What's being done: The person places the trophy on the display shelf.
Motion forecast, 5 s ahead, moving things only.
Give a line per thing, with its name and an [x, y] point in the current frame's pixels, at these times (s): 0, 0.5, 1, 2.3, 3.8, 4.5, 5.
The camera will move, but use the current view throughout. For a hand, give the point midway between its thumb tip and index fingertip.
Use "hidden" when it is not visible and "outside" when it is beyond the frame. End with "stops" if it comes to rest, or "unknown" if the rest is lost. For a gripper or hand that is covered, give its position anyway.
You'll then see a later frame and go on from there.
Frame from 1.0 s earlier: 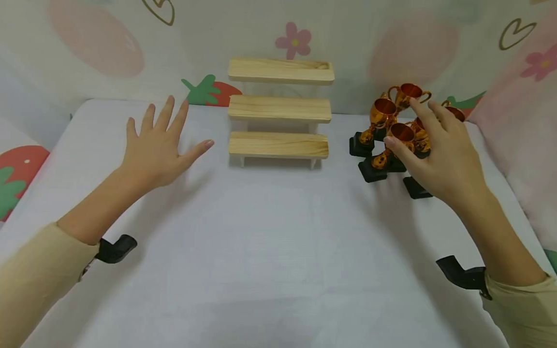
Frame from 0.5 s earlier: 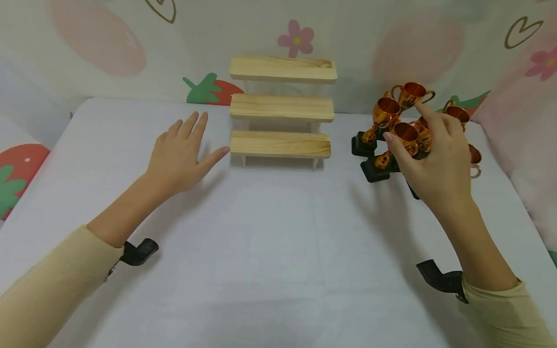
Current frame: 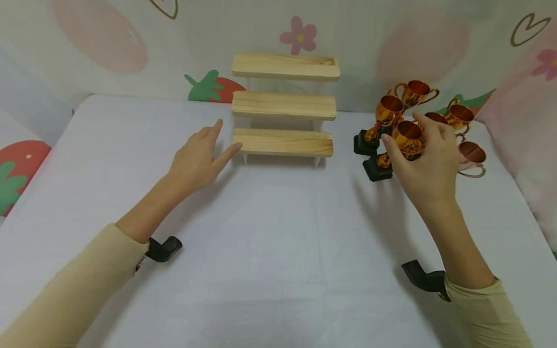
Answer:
gold trophy with black base: [393, 150] [393, 150] [393, 150] [404, 149] [372, 133] [354, 111] [341, 90]
left hand: [230, 137] [234, 139] [236, 143] stops
right hand: [387, 128] [391, 130] [392, 135] [403, 133] [369, 120] [354, 96] [342, 74]

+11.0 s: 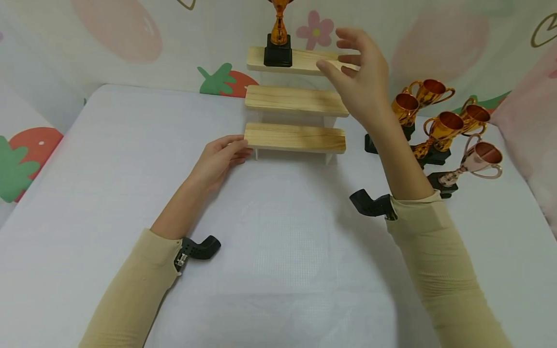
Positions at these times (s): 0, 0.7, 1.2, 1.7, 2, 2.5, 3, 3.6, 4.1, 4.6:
gold trophy with black base: [394, 121] [394, 121] [394, 121] [394, 121] [394, 121] [393, 121] [390, 120] [386, 119] [385, 118] [377, 116]
right hand: [320, 56] [347, 81] [361, 88] [379, 87] [392, 85] [392, 94] [384, 99] [380, 101] [380, 102] [374, 102]

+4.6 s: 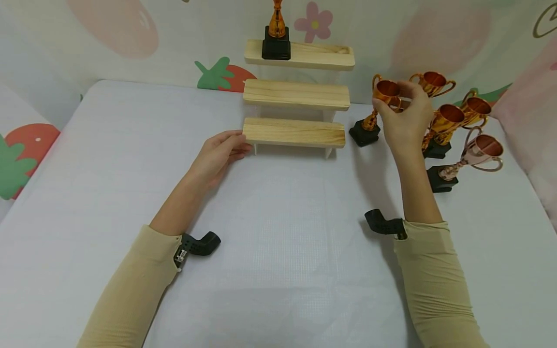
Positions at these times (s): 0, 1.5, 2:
gold trophy with black base: [377, 110] [373, 103] [380, 90]
right hand: [374, 96] [373, 89] [382, 76]

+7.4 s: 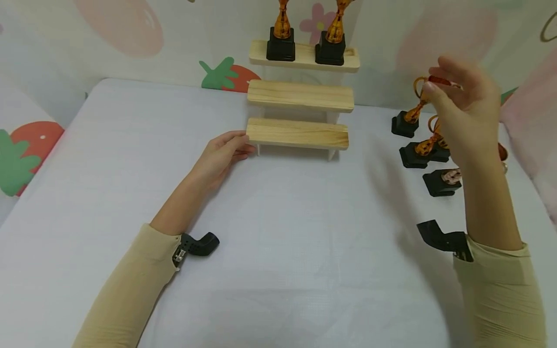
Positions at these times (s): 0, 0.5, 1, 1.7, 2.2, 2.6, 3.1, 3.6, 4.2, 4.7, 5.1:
rose-gold trophy with black base: [468, 166] [468, 166] [468, 166] [468, 166] [468, 166] [468, 165] [468, 165] [469, 165] [470, 159] [453, 156] [437, 154]
right hand: [416, 79] [439, 99] [468, 108] [494, 112] [481, 130] [475, 148] [475, 153] [474, 148] [469, 138] [449, 139] [432, 141]

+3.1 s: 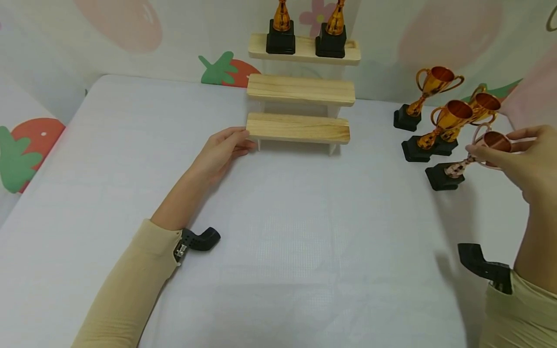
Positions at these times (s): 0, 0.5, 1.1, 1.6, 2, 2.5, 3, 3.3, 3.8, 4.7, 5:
rose-gold trophy with black base: [471, 159] [472, 159] [473, 152] [456, 150] [440, 148] [424, 150] [414, 149] [407, 141] [397, 122] [382, 91] [373, 78]
right hand: [479, 146] [477, 141] [472, 132] [452, 132] [435, 135] [419, 138] [410, 135] [404, 129] [395, 109] [379, 73] [372, 60]

